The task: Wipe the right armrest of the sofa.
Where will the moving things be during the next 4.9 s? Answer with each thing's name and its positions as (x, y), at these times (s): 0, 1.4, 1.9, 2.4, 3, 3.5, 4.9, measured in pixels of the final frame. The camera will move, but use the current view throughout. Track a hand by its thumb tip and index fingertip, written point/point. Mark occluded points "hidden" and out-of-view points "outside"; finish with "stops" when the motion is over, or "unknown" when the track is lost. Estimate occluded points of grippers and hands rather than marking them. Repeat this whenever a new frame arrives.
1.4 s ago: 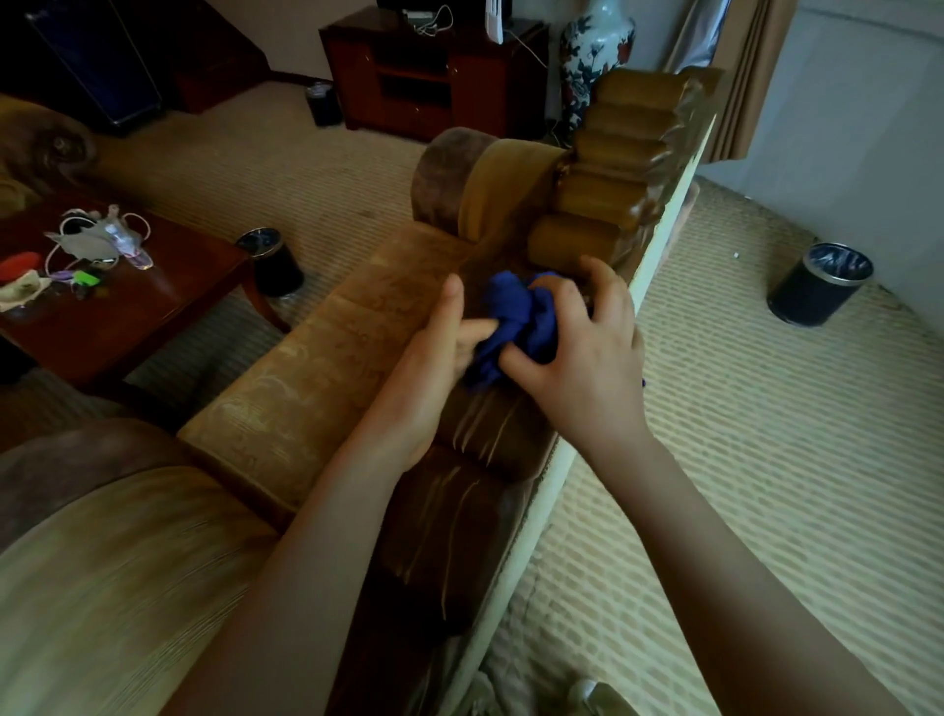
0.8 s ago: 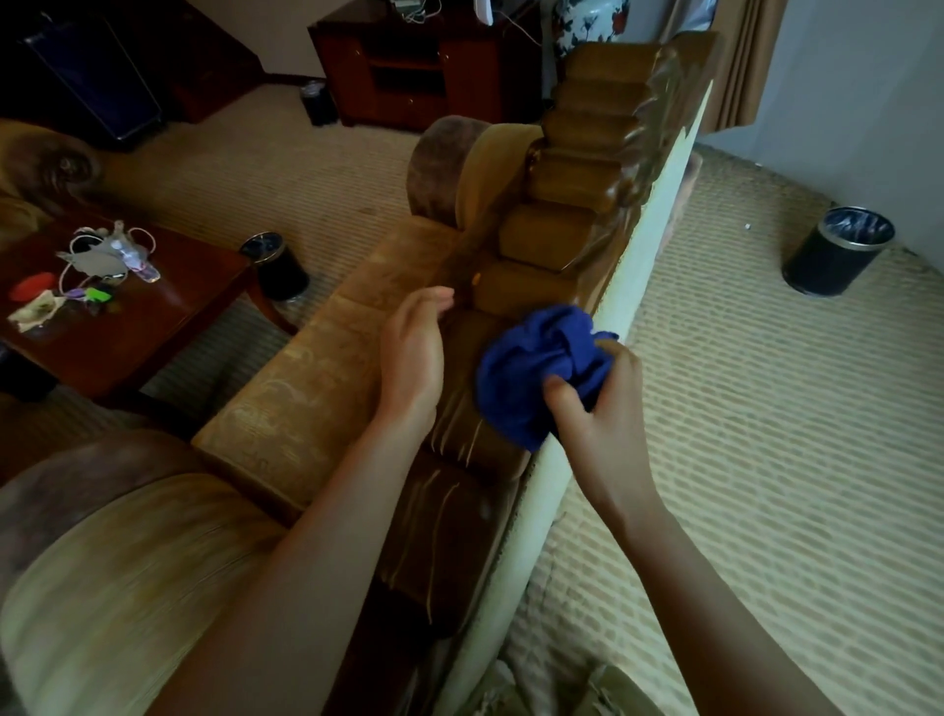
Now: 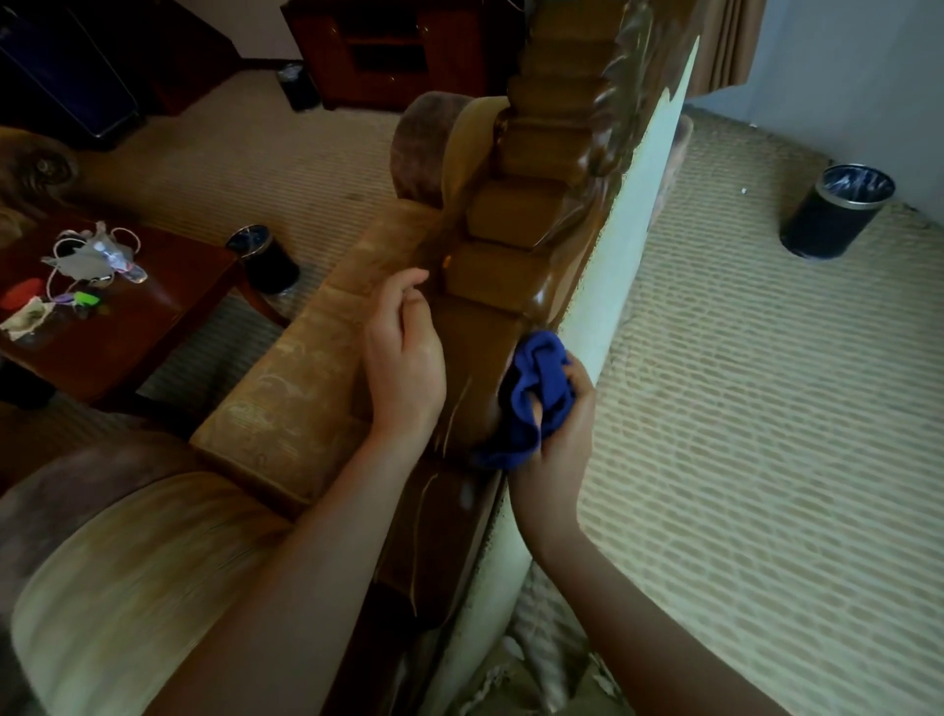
blue cleaning cloth: (534, 396) (508, 438) (498, 411) (495, 330) (450, 319) (428, 299) (428, 435)
left hand: (412, 296)/(431, 269) (412, 299)/(436, 286) (342, 320)/(369, 307) (336, 331)/(389, 330) (340, 334)/(380, 332) (284, 350)/(322, 354) (269, 332)/(311, 341)
right hand: (526, 385)/(545, 363) (515, 399)/(524, 398) (505, 371)/(511, 354) (451, 284)/(447, 293) (394, 295)/(405, 303) (377, 345)/(389, 323) (348, 416)/(373, 376)

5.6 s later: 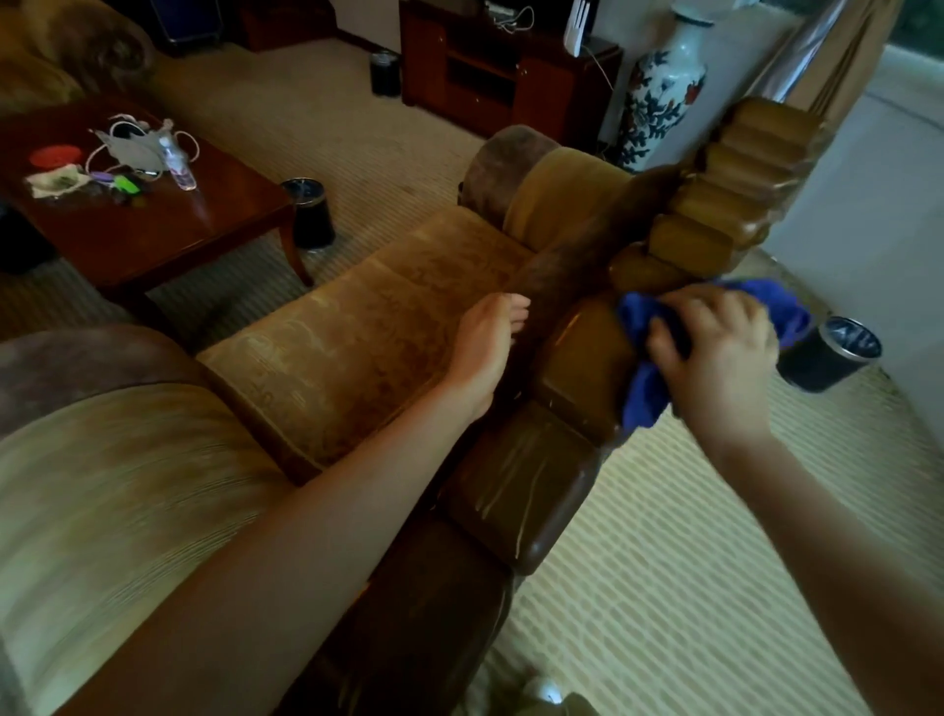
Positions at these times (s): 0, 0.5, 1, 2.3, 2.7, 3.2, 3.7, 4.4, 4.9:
blue cleaning cloth: (686, 334) (630, 341) (648, 407) (616, 467) (573, 547) (515, 426) (496, 415) (478, 476) (480, 447)
left hand: (500, 299)/(532, 300) (508, 319)/(545, 320) (506, 317)/(546, 319) (517, 314)/(555, 320) (519, 307)/(553, 319) (389, 351)/(425, 376) (430, 397)/(442, 401) (386, 405)/(412, 422) (396, 400)/(420, 408)
right hand: (651, 319)/(659, 305) (539, 374)/(526, 362) (561, 443)/(545, 417) (627, 455)/(634, 422) (512, 594)/(502, 542) (466, 422)/(481, 412) (424, 476)/(440, 466) (386, 491)/(422, 492) (384, 488)/(422, 502)

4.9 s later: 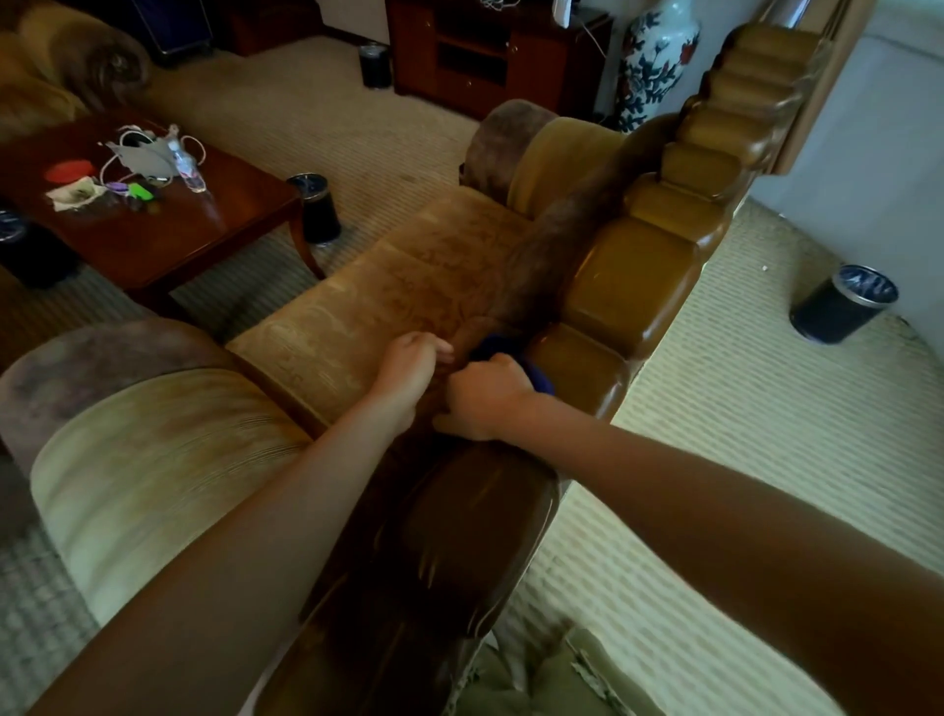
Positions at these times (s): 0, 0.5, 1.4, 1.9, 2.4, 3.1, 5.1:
blue cleaning cloth: (516, 369) (584, 312) (612, 333) (589, 438) (579, 427) (573, 467) (563, 483)
left hand: (434, 338)/(456, 346) (498, 322)/(512, 323) (523, 317)/(532, 313) (533, 325)/(544, 324) (518, 326)/(532, 323) (498, 323)/(525, 328) (514, 334)/(515, 341)
right hand: (431, 413)/(467, 422) (542, 359)/(550, 349) (545, 359)/(547, 346) (577, 457)/(593, 425) (580, 430)/(580, 405) (535, 429)/(519, 417) (582, 467)/(594, 436)

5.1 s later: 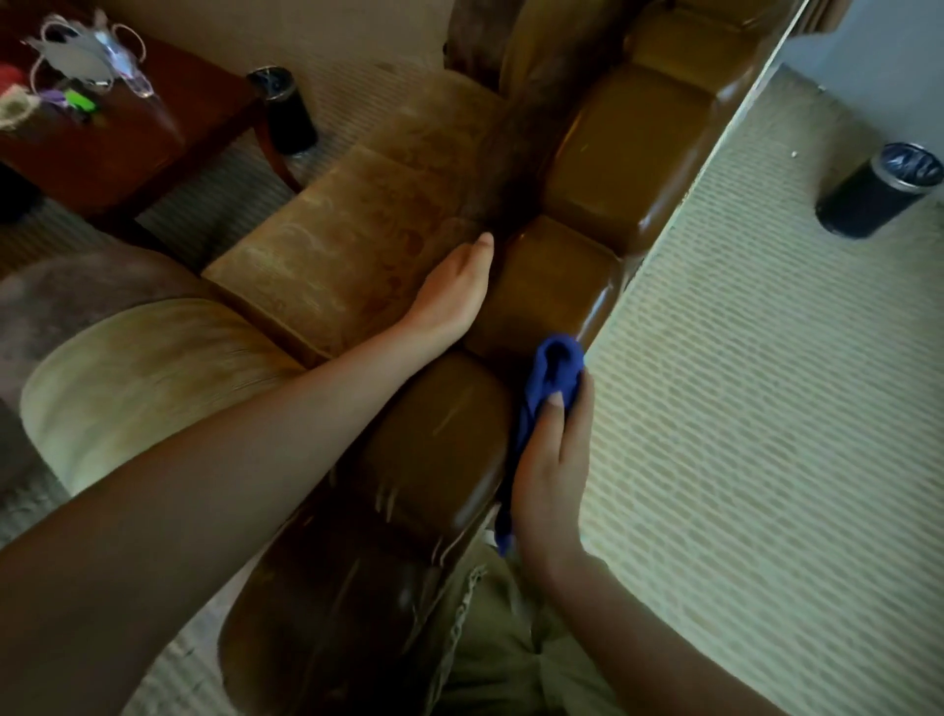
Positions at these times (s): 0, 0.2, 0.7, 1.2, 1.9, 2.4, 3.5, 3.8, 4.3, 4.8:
blue cleaning cloth: (543, 402) (563, 368) (490, 467) (419, 516) (487, 397) (465, 426) (476, 320) (493, 318) (440, 379) (360, 467)
left hand: (486, 232)/(491, 243) (460, 236)/(468, 253) (393, 319)/(414, 340) (370, 331)/(402, 340) (294, 318)/(321, 307) (334, 299)/(342, 295) (390, 277)/(417, 261) (478, 333)/(502, 285) (401, 378)/(451, 351) (314, 471)/(365, 457)
right hand: (563, 384)/(579, 348) (592, 344)/(599, 315) (520, 397)/(527, 351) (432, 490)/(411, 448) (361, 365)/(377, 366) (341, 432)/(372, 408) (411, 284)/(397, 278) (499, 344)/(518, 305) (456, 413)/(452, 380) (382, 530)/(368, 488)

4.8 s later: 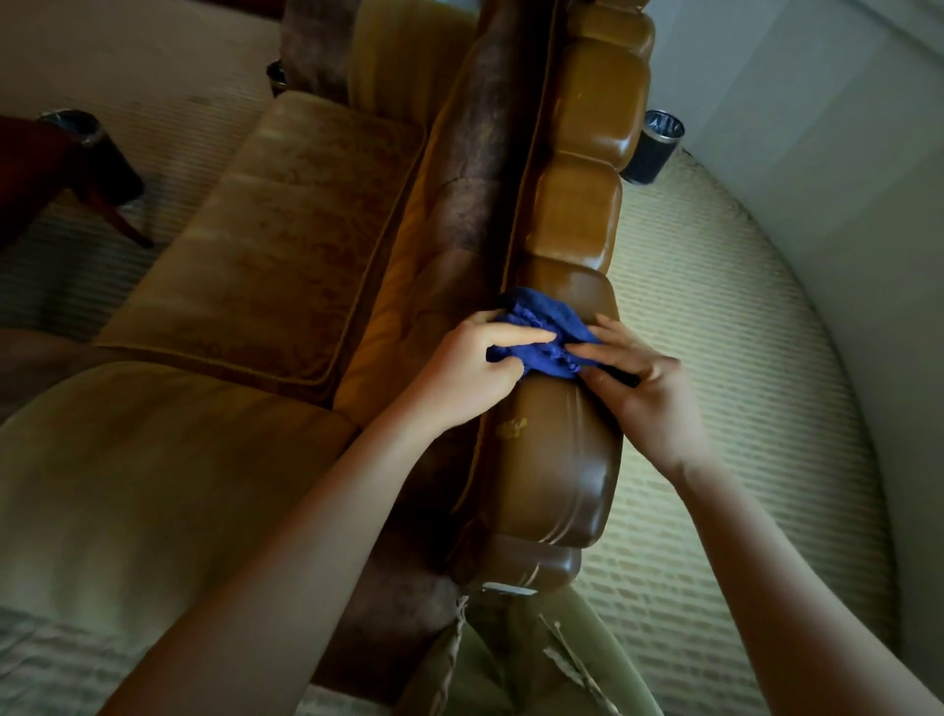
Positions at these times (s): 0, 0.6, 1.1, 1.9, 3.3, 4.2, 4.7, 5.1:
blue cleaning cloth: (547, 334) (580, 321) (614, 363) (628, 335) (625, 392) (583, 352) (557, 387) (555, 440)
left hand: (508, 354)/(547, 327) (563, 223)/(555, 222) (571, 264)/(532, 230) (584, 263)/(546, 235) (566, 250)/(542, 250) (406, 288)/(425, 304) (430, 303)/(440, 297) (477, 320)/(496, 319)
right hand: (577, 372)/(565, 340) (569, 296)/(577, 271) (619, 345)/(632, 345) (630, 322)/(618, 307) (621, 392)/(609, 386) (479, 355)/(487, 336) (455, 430)/(466, 412) (456, 532)/(449, 516)

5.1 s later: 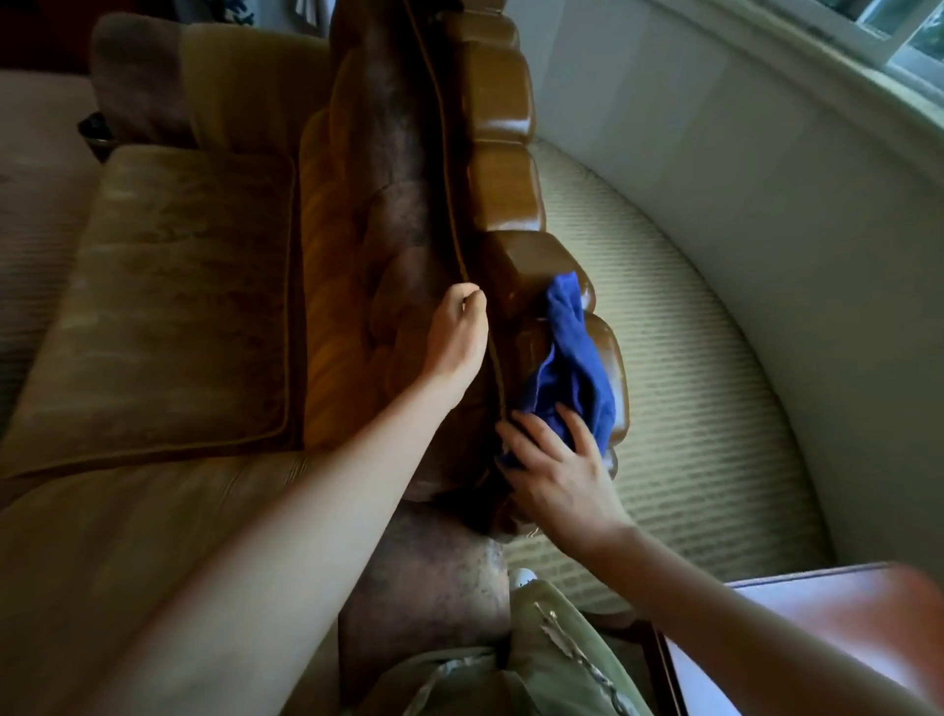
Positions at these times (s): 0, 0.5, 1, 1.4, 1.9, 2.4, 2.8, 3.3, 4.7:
blue cleaning cloth: (569, 369) (602, 380) (600, 324) (592, 344) (601, 368) (595, 338) (559, 313) (594, 340) (616, 382)
left hand: (477, 294)/(486, 290) (510, 318)/(497, 298) (515, 316)/(502, 296) (511, 317)/(500, 298) (515, 316)/(503, 293) (517, 317)/(502, 294) (513, 322)/(502, 301) (516, 321)/(503, 300) (509, 320)/(496, 296)
right hand: (518, 474)/(506, 465) (598, 357)/(600, 342) (592, 291)/(579, 298) (599, 307)/(592, 305) (609, 328)/(597, 331) (597, 307)/(591, 302) (542, 300)/(553, 256) (576, 335)/(594, 301) (626, 368)/(614, 352)

